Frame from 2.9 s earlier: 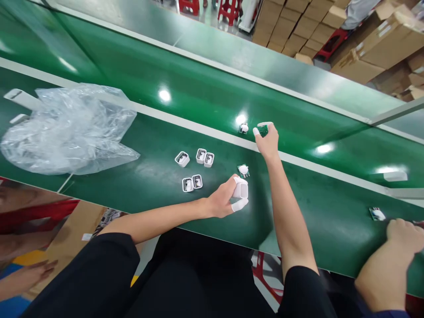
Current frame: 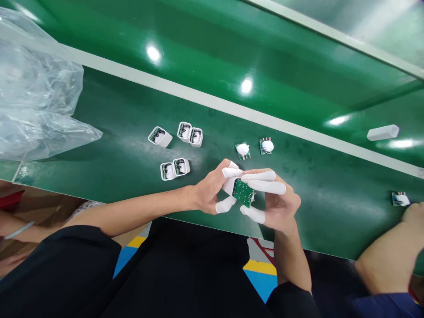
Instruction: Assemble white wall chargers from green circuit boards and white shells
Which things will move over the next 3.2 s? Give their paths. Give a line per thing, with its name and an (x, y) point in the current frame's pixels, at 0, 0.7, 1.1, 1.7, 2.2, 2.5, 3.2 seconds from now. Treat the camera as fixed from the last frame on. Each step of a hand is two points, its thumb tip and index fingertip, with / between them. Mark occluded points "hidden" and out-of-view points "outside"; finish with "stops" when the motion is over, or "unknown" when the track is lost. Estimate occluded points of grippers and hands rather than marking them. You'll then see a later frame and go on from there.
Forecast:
white charger shell: (231, 185) (227, 188) (228, 187) (231, 184) (234, 177) (247, 170) (242, 166)
green circuit board: (243, 193) (245, 191) (242, 188) (239, 179) hidden hidden hidden
left hand: (236, 200)/(247, 177) (238, 203)/(242, 177) (239, 203)/(241, 176) (239, 192)/(239, 172) (244, 181)/(236, 169) (242, 186)/(242, 161) (241, 179)/(231, 162)
right hand: (239, 206)/(252, 186) (241, 202)/(251, 181) (238, 201)/(253, 178) (229, 202)/(238, 173) (232, 190)/(239, 169) (251, 176)/(254, 159) (248, 168)/(243, 163)

